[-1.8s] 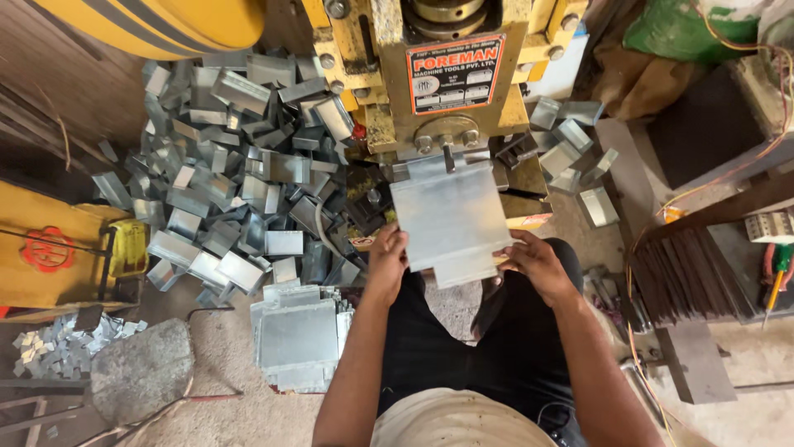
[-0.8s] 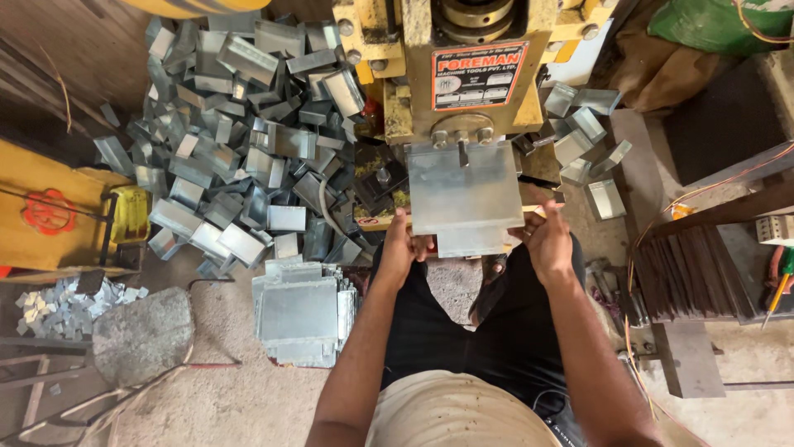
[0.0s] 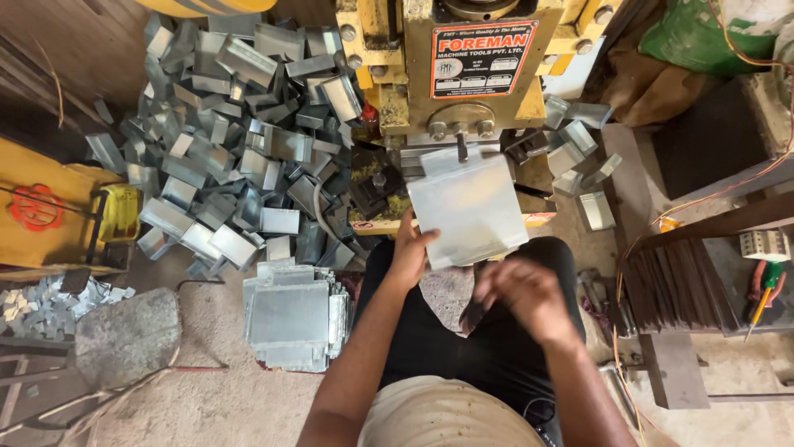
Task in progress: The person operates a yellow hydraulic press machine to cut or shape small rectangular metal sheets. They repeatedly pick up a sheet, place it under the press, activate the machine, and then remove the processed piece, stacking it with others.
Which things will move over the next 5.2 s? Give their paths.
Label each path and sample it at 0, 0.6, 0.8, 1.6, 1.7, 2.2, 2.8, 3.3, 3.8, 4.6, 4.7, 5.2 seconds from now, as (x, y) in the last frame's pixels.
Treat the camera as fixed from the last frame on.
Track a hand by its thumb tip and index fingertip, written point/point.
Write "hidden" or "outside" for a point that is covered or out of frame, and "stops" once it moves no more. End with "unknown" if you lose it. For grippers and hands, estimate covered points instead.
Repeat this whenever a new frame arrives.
notched galvanized metal sheet: (468, 209) (467, 205) (466, 198) (468, 188) (465, 187) (459, 191) (466, 183) (481, 209) (465, 179) (470, 169) (474, 173) (479, 224)
left hand: (435, 226)/(425, 204) (423, 241)/(424, 224) (419, 226)/(427, 218) (398, 218)/(437, 225) (405, 215)/(445, 230) (426, 224)/(420, 201) (457, 249)/(460, 250) (457, 225)/(456, 242) (437, 219)/(413, 196) (440, 204)/(407, 174) (443, 205)/(416, 171) (384, 266)/(381, 255)
right hand: (505, 274)/(494, 276) (550, 225)/(513, 223) (548, 216)/(512, 218) (551, 178)/(504, 180) (514, 184)/(504, 184) (476, 228)/(466, 230) (482, 226)/(477, 224) (541, 203)/(500, 204) (484, 217)/(513, 176) (484, 207)/(526, 166) (487, 202)/(520, 164) (545, 217)/(534, 211)

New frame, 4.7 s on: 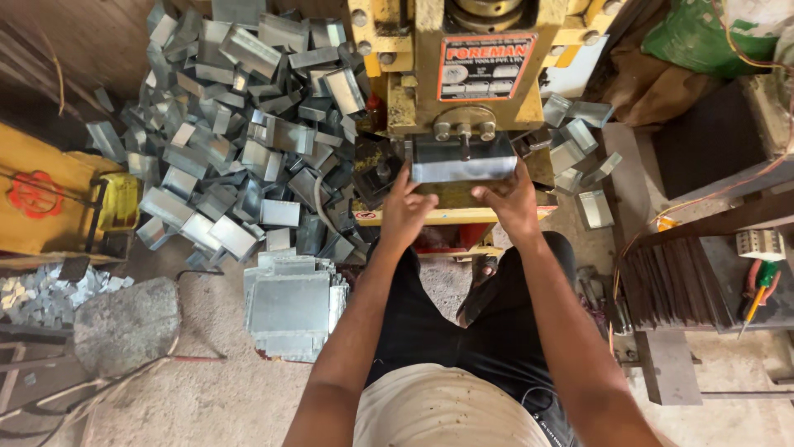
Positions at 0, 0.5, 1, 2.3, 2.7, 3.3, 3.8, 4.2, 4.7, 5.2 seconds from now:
notched galvanized metal sheet: (464, 160) (471, 211) (590, 178) hidden hidden hidden hidden hidden hidden hidden
notched galvanized metal sheet: (290, 305) (290, 305) (287, 301) (458, 198) (458, 190) (458, 186) (483, 175) (461, 184) stops
left hand: (434, 194)/(405, 160) (376, 257)/(373, 246) (306, 316)/(245, 306) (411, 222)/(406, 211) (406, 211)/(415, 214) (376, 200)/(411, 204) (393, 209)/(435, 201) (428, 217)/(425, 207) (411, 216)/(419, 221) (385, 203)/(415, 212)
right hand: (477, 190)/(510, 150) (535, 203)/(525, 197) (658, 189)/(653, 177) (492, 230)/(487, 220) (505, 221)/(516, 195) (551, 194)/(520, 179) (532, 204)/(526, 199) (537, 237)/(527, 231) (536, 202)/(503, 204) (552, 191)/(506, 194)

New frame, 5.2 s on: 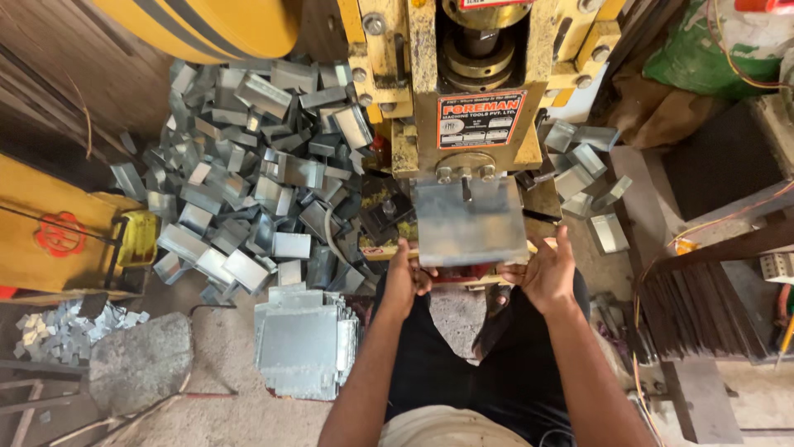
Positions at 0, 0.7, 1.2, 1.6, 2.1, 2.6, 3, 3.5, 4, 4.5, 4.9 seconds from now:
notched galvanized metal sheet: (470, 222) (471, 214) (462, 214) (466, 214) (472, 206) (465, 203) (463, 200) (470, 202) (474, 245) (630, 132) (593, 161)
left hand: (398, 241)/(428, 248) (439, 248)/(439, 241) (437, 251)/(429, 238) (467, 292)/(469, 295) (478, 230)/(482, 249) (445, 243)/(421, 228) (432, 234)/(417, 209) (445, 237)/(408, 203) (437, 309)/(432, 279) (321, 338)/(266, 325) (298, 334)/(243, 322)
right hand: (565, 231)/(519, 232) (488, 255)/(468, 260) (474, 251)/(462, 257) (478, 250)/(473, 253) (532, 234)/(507, 238) (490, 240)/(515, 204) (491, 230)/(510, 200) (495, 229)/(529, 197) (540, 237)/(532, 234) (648, 226)/(629, 220) (591, 264)/(578, 261)

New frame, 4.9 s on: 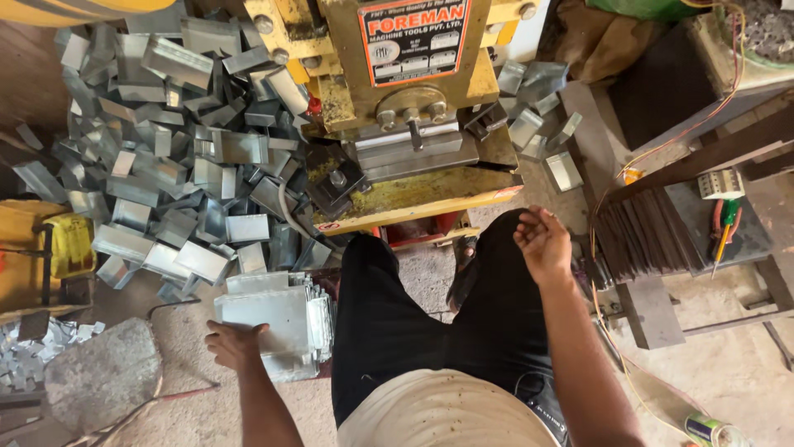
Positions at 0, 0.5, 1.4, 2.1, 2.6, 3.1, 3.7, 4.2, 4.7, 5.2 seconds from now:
notched galvanized metal sheet: (263, 320) (294, 281) (425, 192) (435, 159) (433, 184) (428, 186) (423, 181) (427, 174) (430, 183) (422, 174)
left hand: (267, 324)/(205, 322) (264, 303)/(259, 304) (385, 216)/(384, 204) (353, 208)/(391, 211) (394, 236)/(425, 211) (387, 215)/(393, 214) (371, 212)/(386, 208) (363, 210)/(403, 204) (395, 223)/(384, 199) (401, 222)/(396, 211)
right hand: (546, 211)/(534, 209) (478, 238)/(467, 233) (477, 204)/(481, 180) (526, 168)/(496, 164) (460, 253)/(447, 235) (501, 194)/(477, 195) (515, 175)/(468, 182) (490, 154)/(466, 166) (449, 208)/(446, 200) (434, 222)/(417, 225)

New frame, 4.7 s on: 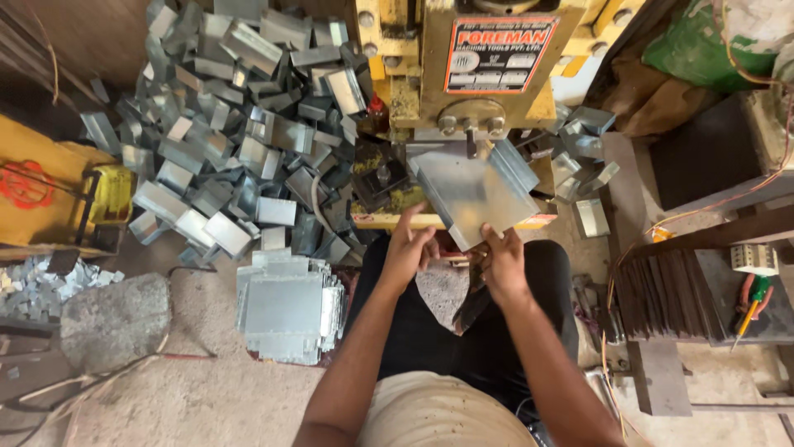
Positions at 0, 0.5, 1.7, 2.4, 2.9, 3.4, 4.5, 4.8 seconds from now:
notched galvanized metal sheet: (475, 195) (468, 186) (470, 160) (475, 190) (466, 166) (467, 168) (461, 224) (470, 237)
left hand: (433, 227)/(425, 202) (438, 227)/(434, 217) (473, 221)/(468, 232) (380, 197)/(434, 196) (430, 199)/(417, 170) (432, 198)/(404, 177) (411, 240)/(403, 220) (415, 242)/(412, 225)
right hand: (488, 223)/(486, 215) (471, 234)/(453, 233) (488, 222)/(483, 214) (508, 210)/(542, 180) (480, 199)/(508, 179) (483, 198)/(517, 176) (494, 255)/(511, 221) (504, 257)/(496, 248)

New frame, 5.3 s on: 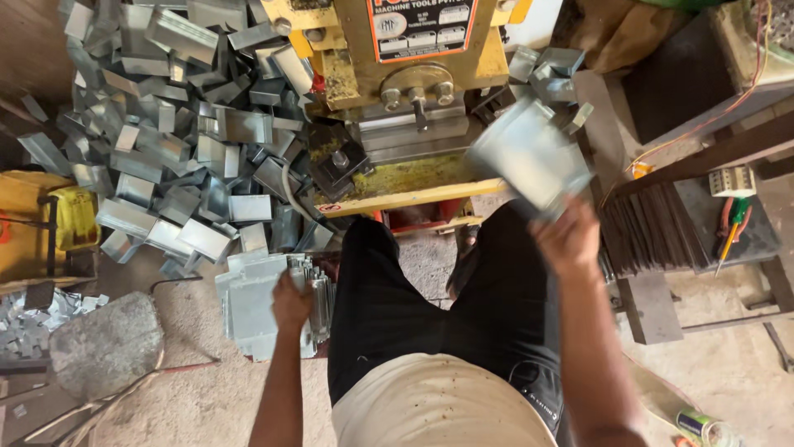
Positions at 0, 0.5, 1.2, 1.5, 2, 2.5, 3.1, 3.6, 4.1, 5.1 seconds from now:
notched galvanized metal sheet: (531, 158) (497, 101) stops
notched galvanized metal sheet: (261, 302) (274, 301) (303, 292) (344, 258) (439, 190) (433, 177) (437, 145) (431, 176) (434, 168) (432, 160)
left hand: (315, 276)/(284, 260) (290, 308)/(226, 305) (282, 280)/(275, 279) (301, 259)/(293, 260) (398, 211)/(395, 206) (385, 203)/(390, 206) (347, 199)/(393, 195) (427, 217)/(435, 221) (396, 205)/(401, 202) (348, 192)/(391, 178)
right hand: (575, 191)/(555, 180) (565, 199)/(552, 190) (438, 236)/(428, 232) (407, 277)/(400, 245) (491, 206)/(483, 196) (484, 179)/(485, 153) (513, 141)/(485, 146) (457, 274)/(443, 268) (511, 178)/(485, 180) (501, 140)/(472, 152)

